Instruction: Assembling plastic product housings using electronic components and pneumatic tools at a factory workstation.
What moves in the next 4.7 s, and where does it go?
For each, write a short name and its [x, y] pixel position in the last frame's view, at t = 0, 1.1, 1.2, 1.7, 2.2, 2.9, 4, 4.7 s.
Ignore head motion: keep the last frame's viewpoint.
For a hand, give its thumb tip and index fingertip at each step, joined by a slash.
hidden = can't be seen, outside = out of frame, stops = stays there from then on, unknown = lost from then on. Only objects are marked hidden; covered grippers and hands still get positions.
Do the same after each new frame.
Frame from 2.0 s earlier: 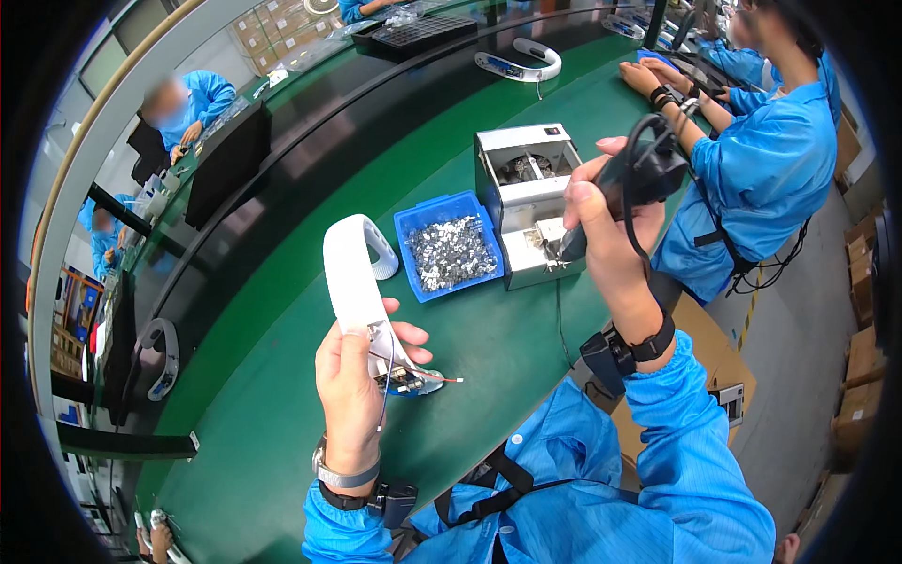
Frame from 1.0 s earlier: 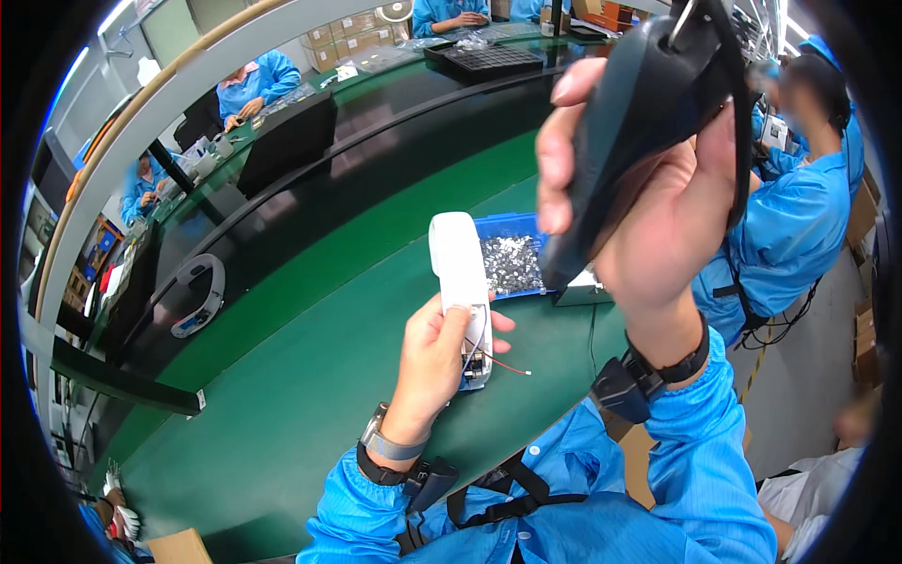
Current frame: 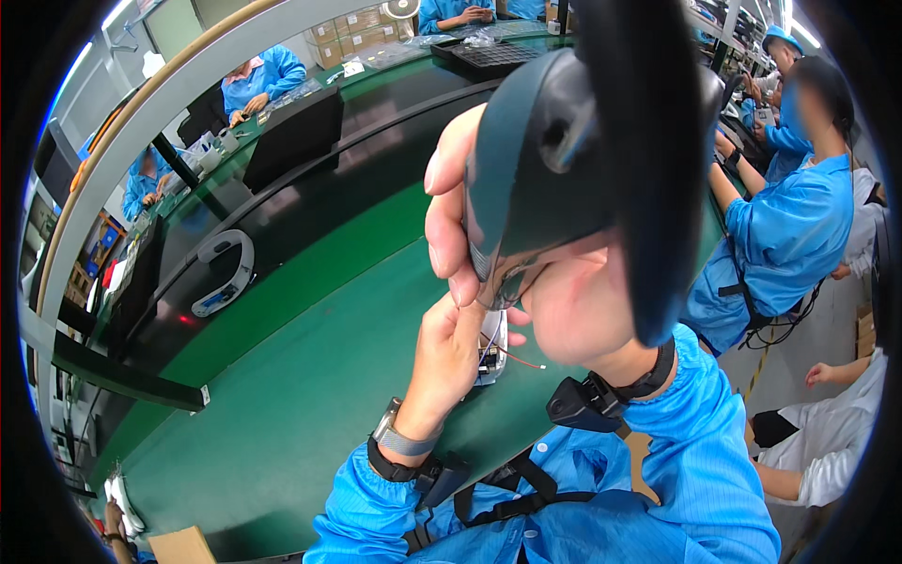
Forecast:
white curved plastic housing: [492, 345] [480, 266] [477, 263] [477, 266] [478, 269] [484, 270] [478, 257] [485, 263]
dark teal hanging power screwdriver: [543, 176] [677, 220] [674, 222] [658, 210] [660, 215] [681, 168] [598, 186] [627, 198]
left hand: [479, 295]/[500, 287] [506, 310]/[512, 299] [503, 309]/[509, 300] [504, 311]/[508, 301] [506, 313]/[511, 301] stops
right hand: [529, 255]/[439, 148] [733, 239]/[658, 187] [726, 240]/[654, 192] [706, 211]/[637, 188] [710, 220]/[641, 186] [805, 168]/[639, 77] [743, 188]/[486, 145] [783, 196]/[557, 143]

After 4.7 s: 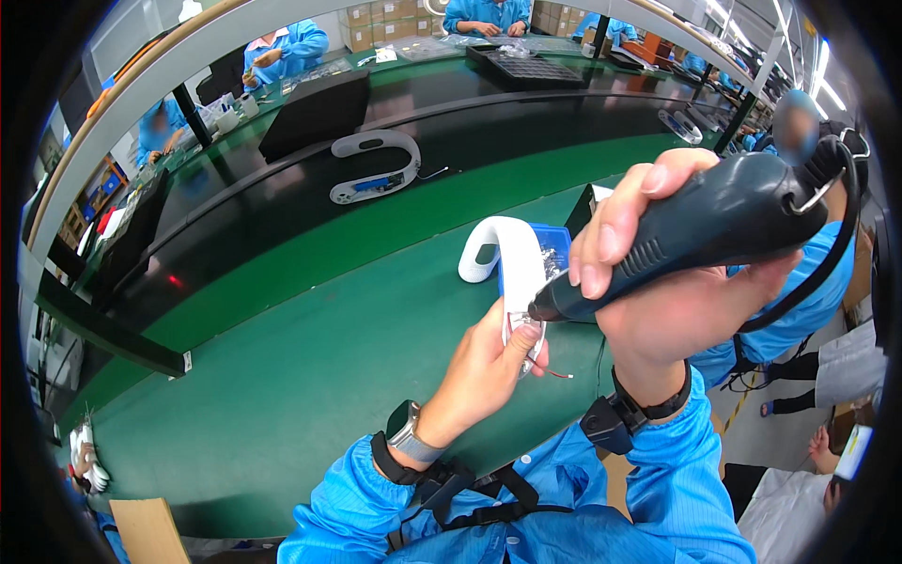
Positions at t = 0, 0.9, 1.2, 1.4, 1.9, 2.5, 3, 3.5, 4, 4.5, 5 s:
white curved plastic housing: [520, 268] [507, 274] [504, 275] [502, 274] [490, 272] [475, 275] [461, 277] [392, 340] [303, 258] [310, 232] [313, 247]
dark teal hanging power screwdriver: [684, 228] [677, 255] [671, 260] [666, 263] [673, 304] [627, 302] [552, 270] [628, 237] [483, 188] stops
left hand: [538, 320]/[542, 312] [536, 323]/[543, 310] [535, 323]/[542, 312] [535, 324]/[542, 312] [531, 323]/[538, 308] [525, 326]/[532, 313] [525, 336]/[521, 311] [453, 324]/[466, 312] [328, 274]/[326, 272] [292, 251]/[288, 235] [374, 293]/[375, 272]
right hand: [810, 248]/[659, 171] [808, 277]/[682, 184] [804, 283]/[681, 186] [800, 288]/[680, 192] [793, 346]/[724, 238] [786, 329]/[687, 221] [762, 277]/[570, 199] [739, 244]/[590, 155] [513, 358]/[550, 317] [440, 399]/[428, 385] [433, 372]/[442, 378]

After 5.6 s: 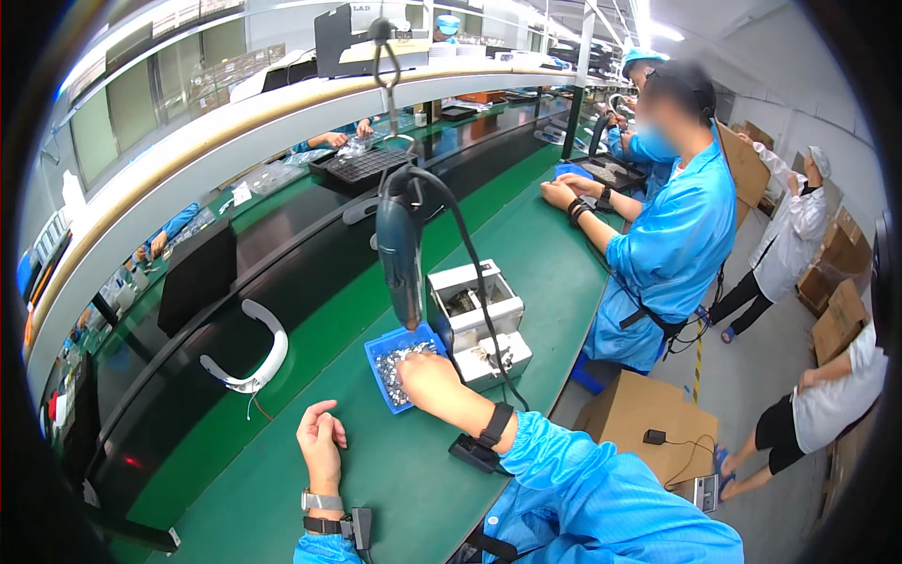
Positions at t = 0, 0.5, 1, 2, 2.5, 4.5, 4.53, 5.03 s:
right hand: [411, 380]/[410, 377] [409, 382]/[408, 379] [402, 379]/[398, 373] [311, 415]/[306, 410] [312, 411]/[306, 405] [304, 416]/[298, 404] stops

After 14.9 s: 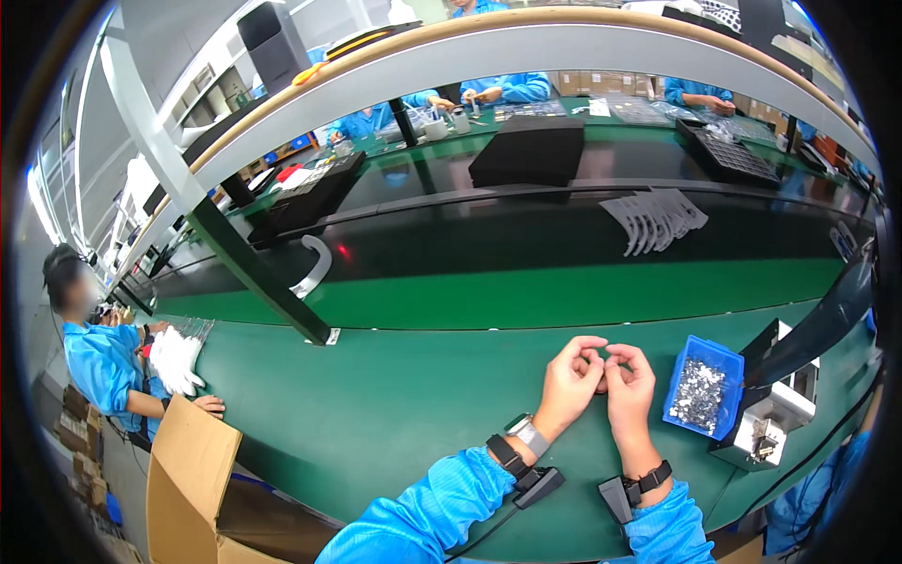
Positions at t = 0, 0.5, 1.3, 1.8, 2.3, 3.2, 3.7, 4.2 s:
white curved plastic housing: [318, 266] [318, 266] [318, 266] [318, 266] [318, 266] [318, 266] [434, 266] [477, 262]
left hand: [602, 363]/[603, 345] [604, 364]/[605, 346] [603, 364]/[604, 348] [603, 362]/[606, 348] [603, 358]/[606, 348] [570, 347]/[576, 340] [416, 289]/[405, 283] [447, 278]/[444, 275]

